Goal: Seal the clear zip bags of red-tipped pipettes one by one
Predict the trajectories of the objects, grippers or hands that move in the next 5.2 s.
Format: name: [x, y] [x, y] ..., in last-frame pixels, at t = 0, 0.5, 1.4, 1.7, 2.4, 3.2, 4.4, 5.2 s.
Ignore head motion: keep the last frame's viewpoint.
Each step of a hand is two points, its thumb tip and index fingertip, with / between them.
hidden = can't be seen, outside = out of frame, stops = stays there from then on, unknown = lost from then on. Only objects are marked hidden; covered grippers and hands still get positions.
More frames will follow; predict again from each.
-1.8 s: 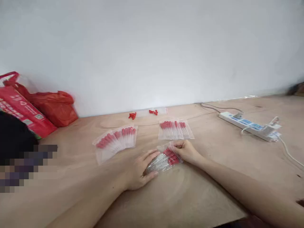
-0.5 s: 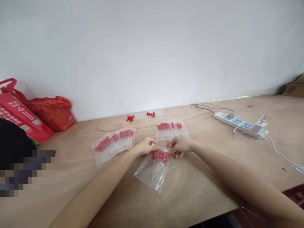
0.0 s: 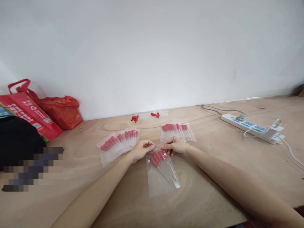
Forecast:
clear zip bag of red-tipped pipettes: [161, 171] [159, 166] [158, 143] stops
left hand: [158, 147]/[155, 148] [158, 147]/[155, 148] [158, 153]/[163, 154] [156, 155]/[161, 153] [150, 154]/[152, 158] [153, 154]/[155, 154] [154, 153]/[156, 152] [151, 153]/[154, 154]
right hand: [160, 146]/[163, 149] [160, 144]/[163, 145] [172, 151]/[171, 150] [172, 151]/[174, 154] [171, 151]/[168, 154] [174, 151]/[176, 154] [157, 152]/[160, 154] [170, 150]/[172, 152]

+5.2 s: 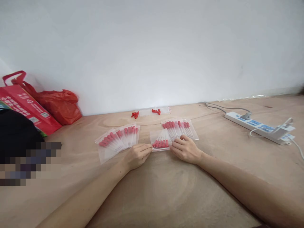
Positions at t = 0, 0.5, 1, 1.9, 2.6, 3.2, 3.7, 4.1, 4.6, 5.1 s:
clear zip bag of red-tipped pipettes: [160, 141] [159, 140] [152, 131] [150, 130] stops
clear zip bag of red-tipped pipettes: [170, 129] [170, 129] [169, 126] [169, 115] [169, 142] stops
left hand: [151, 151]/[154, 152] [153, 153]/[155, 148] [154, 139]/[155, 134] [156, 139]/[150, 123] [162, 152]/[161, 152] [161, 151]/[164, 152] [163, 154]/[163, 151] [159, 148]/[159, 151] [154, 154]/[164, 144] [160, 150]/[161, 150]
right hand: [171, 148]/[173, 151] [169, 148]/[175, 150] [177, 118]/[177, 117] [178, 111]/[178, 115] [178, 149]/[176, 150] [178, 147]/[178, 149] [179, 148]/[176, 148] [176, 151]/[172, 151] [176, 149]/[173, 150] [177, 147]/[174, 147]

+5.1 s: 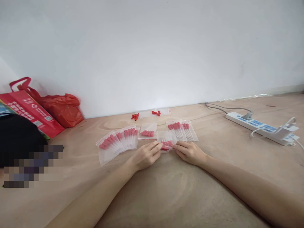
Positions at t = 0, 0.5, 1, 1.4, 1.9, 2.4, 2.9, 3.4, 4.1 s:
right hand: [177, 149]/[173, 149] [177, 148]/[173, 148] [178, 148]/[176, 149] [174, 150]/[172, 149] [174, 150]/[175, 152] [172, 151]/[173, 152] [173, 151]/[176, 152] [165, 152]/[166, 153] [172, 152]/[173, 152]

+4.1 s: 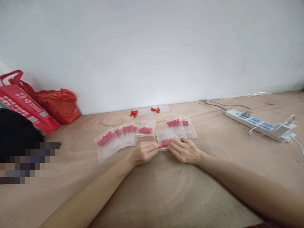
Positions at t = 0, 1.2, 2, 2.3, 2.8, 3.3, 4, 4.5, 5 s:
clear zip bag of red-tipped pipettes: [166, 140] [173, 137] [158, 126] [159, 127] [160, 124] stops
clear zip bag of red-tipped pipettes: [176, 128] [176, 128] [177, 128] [176, 128] [184, 122] [167, 145] [166, 143] stops
left hand: [158, 151]/[161, 151] [167, 141]/[163, 136] [158, 132]/[156, 125] [156, 140]/[159, 131] [163, 137]/[162, 127] [162, 156]/[164, 149] [159, 155]/[161, 155] stops
right hand: [171, 149]/[172, 149] [183, 146]/[186, 147] [181, 120]/[183, 121] [173, 119]/[177, 121] [187, 112]/[189, 115] [177, 149]/[178, 150] [180, 149]/[180, 150] [178, 150]/[178, 150] [163, 152]/[165, 155]

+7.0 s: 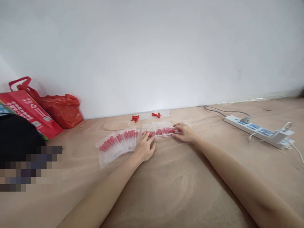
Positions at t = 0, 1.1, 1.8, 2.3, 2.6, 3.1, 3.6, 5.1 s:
clear zip bag of red-tipped pipettes: [185, 129] [190, 132] [170, 149] [170, 149] [170, 149] [168, 148] [170, 149] [179, 127]
left hand: [155, 144]/[155, 137] [162, 151]/[159, 136] [163, 160]/[163, 161] [162, 160]/[163, 160] [162, 158]/[162, 160] [163, 159]/[163, 160] [162, 159]/[163, 161] [105, 138]/[97, 140]
right hand: [174, 132]/[175, 130] [200, 128]/[199, 131] [183, 155]/[183, 156] [183, 155]/[184, 157] [183, 154]/[182, 156] [166, 157]/[166, 159] [181, 154]/[183, 157] [188, 131]/[187, 132]

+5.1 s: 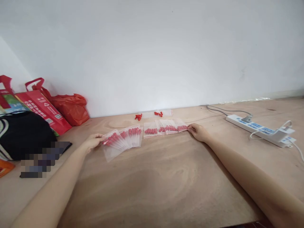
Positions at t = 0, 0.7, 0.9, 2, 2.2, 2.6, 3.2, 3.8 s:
clear zip bag of red-tipped pipettes: [113, 144] [160, 132] [175, 141] [170, 149] stops
left hand: [111, 134]/[104, 137] [153, 124]/[153, 125] [166, 145]/[169, 144] [162, 160]/[162, 161] [162, 160]/[163, 162] [163, 161]/[164, 161] [160, 159]/[162, 162] [160, 158]/[161, 160]
right hand: [189, 129]/[189, 130] [167, 146]/[168, 131] [174, 142]/[171, 142] [184, 158]/[184, 159] [184, 157]/[184, 159] [166, 160]/[169, 161] [178, 157]/[181, 160] [183, 155]/[186, 157]

